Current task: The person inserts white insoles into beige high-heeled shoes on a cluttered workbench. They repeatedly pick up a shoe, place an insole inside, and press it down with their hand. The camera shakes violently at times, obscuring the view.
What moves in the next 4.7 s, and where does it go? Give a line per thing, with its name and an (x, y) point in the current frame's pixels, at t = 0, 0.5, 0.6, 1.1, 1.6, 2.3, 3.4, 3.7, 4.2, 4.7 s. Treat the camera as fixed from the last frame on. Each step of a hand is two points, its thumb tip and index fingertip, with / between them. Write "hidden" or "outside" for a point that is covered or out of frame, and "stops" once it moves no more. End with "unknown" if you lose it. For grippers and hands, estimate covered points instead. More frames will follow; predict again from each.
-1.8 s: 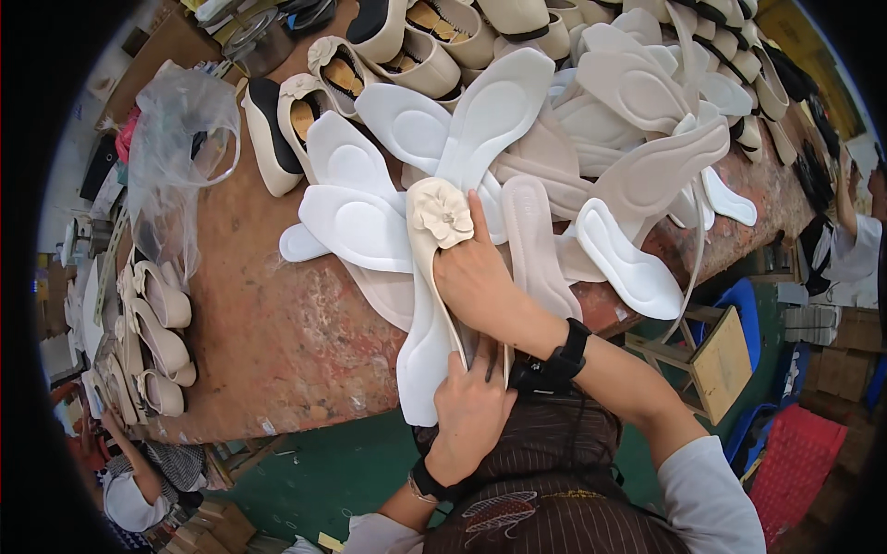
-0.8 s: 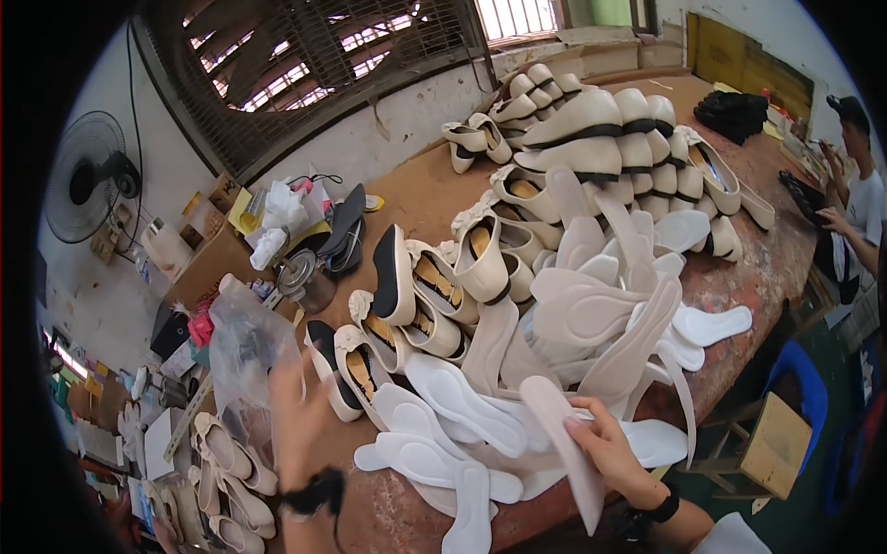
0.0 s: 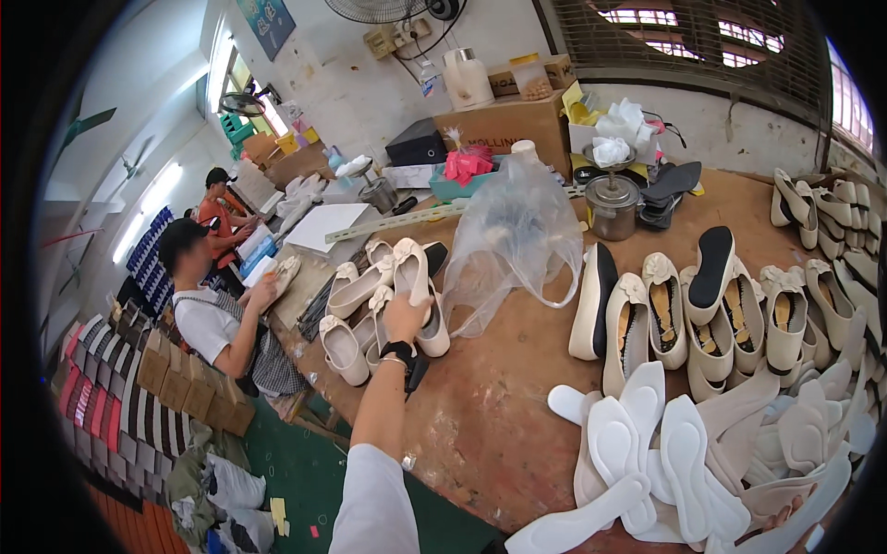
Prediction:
beige shoe with flower: (412, 277) (406, 301) (402, 305) (417, 275) (435, 294) stops
beige shoe with flower: (829, 298) (829, 298) (829, 298) (829, 298) (821, 297) (574, 517) (587, 515) (591, 516) (649, 516) (647, 514)
beige and white insole: (804, 512) (812, 497) (806, 501) (728, 537) (686, 547) (656, 553) (592, 527) (591, 522) outside (627, 525)
left hand: (423, 299)/(410, 295) (368, 375)/(386, 356) (389, 376)/(381, 358) (438, 277)/(442, 250) (821, 343)/(824, 303) (502, 524)/(511, 524) (526, 518)/(537, 495) (534, 514)/(529, 496) outside outside

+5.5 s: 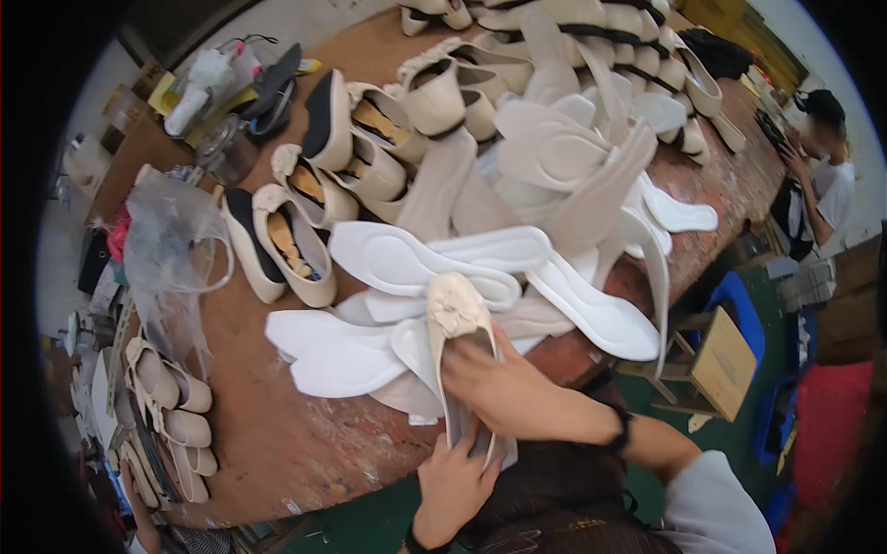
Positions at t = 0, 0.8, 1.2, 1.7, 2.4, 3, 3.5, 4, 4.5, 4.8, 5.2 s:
beige shoe with flower: (464, 357) (179, 372) stops
beige shoe with flower: (294, 244) (295, 226) hidden hidden (255, 337) stops
beige shoe with flower: hidden hidden hidden (423, 304) (451, 403) (458, 393) (473, 392) (506, 369) stops
beige and white insole: hidden (643, 242) hidden hidden (250, 341) stops
beige and white insole: hidden hidden hidden hidden (488, 388) (484, 394) (483, 386) (519, 422) (498, 388) stops
left hand: (501, 463)/(491, 444) (327, 306)/(312, 274) (330, 262)/(321, 246) (385, 471)/(376, 459) (457, 457)/(371, 420) (452, 455)/(400, 416) (472, 449)/(419, 423) (533, 471)/(520, 458) (531, 467)/(509, 465) (520, 474)/(506, 453) (524, 472)/(512, 454)
right hand: (470, 388)/(448, 366) (627, 241)/(620, 228) (430, 418)/(423, 402) (477, 263)/(463, 210) (456, 442)/(432, 432) (443, 459)/(407, 449) (482, 415)/(465, 388) (536, 454)/(524, 432) (485, 399)/(482, 365) (485, 411)/(486, 380) (498, 410)/(497, 373)

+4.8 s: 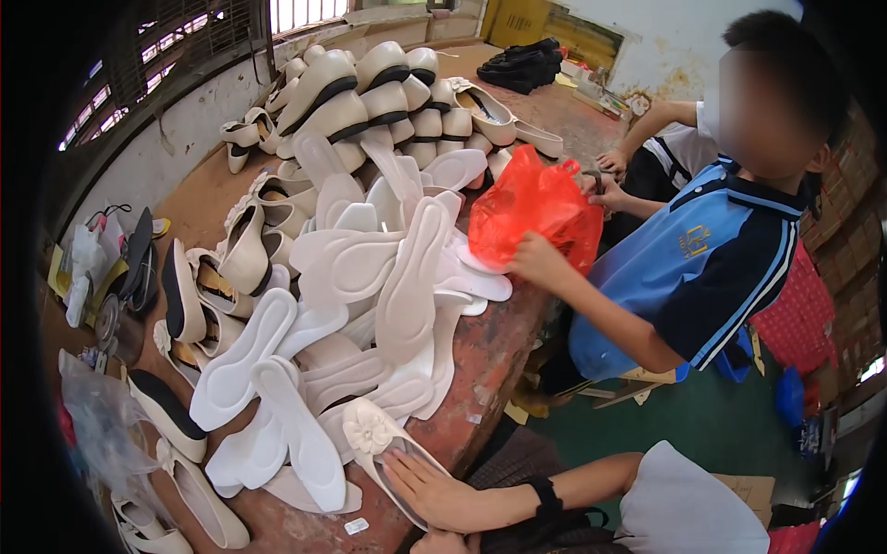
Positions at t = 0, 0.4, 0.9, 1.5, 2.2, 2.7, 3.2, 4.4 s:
beige shoe with flower: (394, 460) (399, 455) (406, 461) outside (132, 519) (132, 519) (132, 519) hidden
beige shoe with black sole: (182, 291) (182, 291) (182, 291) (182, 291) (182, 291) (159, 312) (161, 370) (162, 394)
beige and white insole: (412, 277) (412, 277) (412, 277) (420, 274) (467, 376) (447, 414) (437, 418) (448, 431)
left hand: (475, 534)/(453, 522) (480, 530)/(460, 520) (487, 527)/(463, 506) outside (189, 341)/(170, 329) (146, 355)/(153, 343) (168, 392)/(142, 380) (389, 301)/(399, 260)
right hand: (406, 496)/(391, 472) (420, 491)/(400, 461) (396, 468)/(383, 451) (425, 280)/(422, 264) (468, 349)/(432, 350) (444, 380)/(423, 415) (429, 389)/(410, 414) (431, 396)/(416, 415)

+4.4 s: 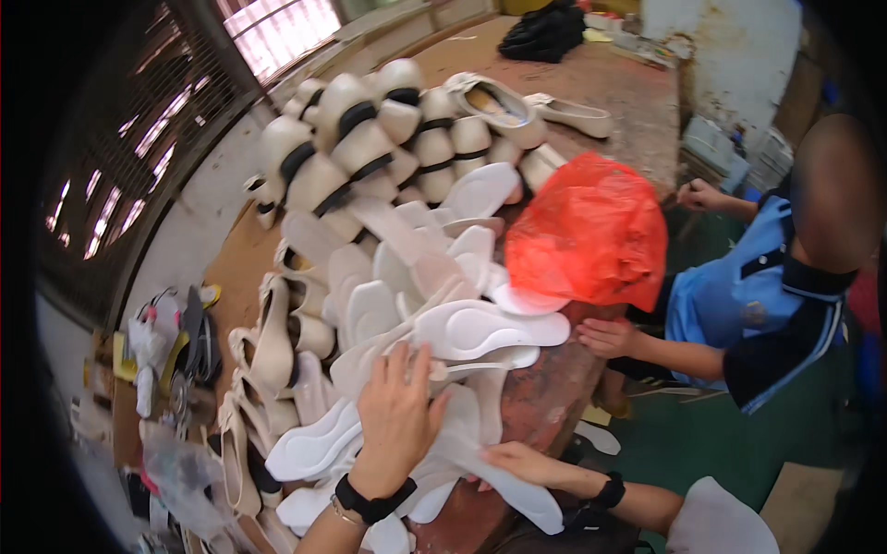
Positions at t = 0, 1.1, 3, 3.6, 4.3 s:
beige and white insole: (499, 482) (562, 394) (798, 340) hidden hidden
red plastic bag: (589, 235) (583, 290) (746, 411) hidden hidden
heap of white and beige insoles: (402, 360) (402, 360) (402, 360) (415, 379) (372, 348)
left hand: (418, 380)/(419, 340) (306, 530)/(316, 523) unknown
right hand: (480, 455)/(467, 468) (532, 395)/(488, 338) (795, 340)/(807, 320) (513, 405)/(521, 353) (385, 374)/(378, 342)

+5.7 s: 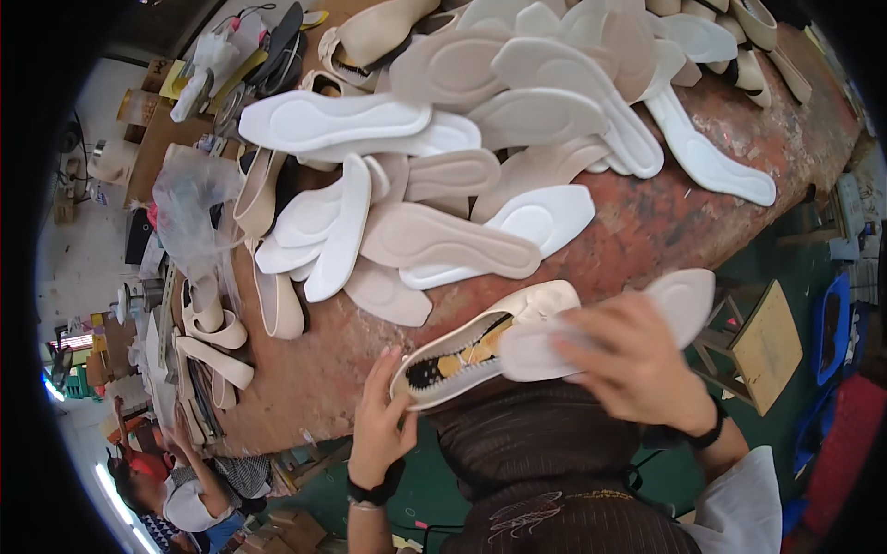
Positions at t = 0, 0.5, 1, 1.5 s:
beige shoe with flower: (478, 349) (477, 344) (483, 340) (526, 320)
beige and white insole: (610, 330) (502, 338) (508, 336) (522, 320)
left hand: (411, 406)/(408, 400) (468, 408)/(385, 356) (437, 380)/(425, 352) (512, 404)/(493, 363)
right hand: (584, 378)/(562, 341) (457, 382)/(438, 366) (451, 390)/(435, 369) (544, 270)/(552, 227)

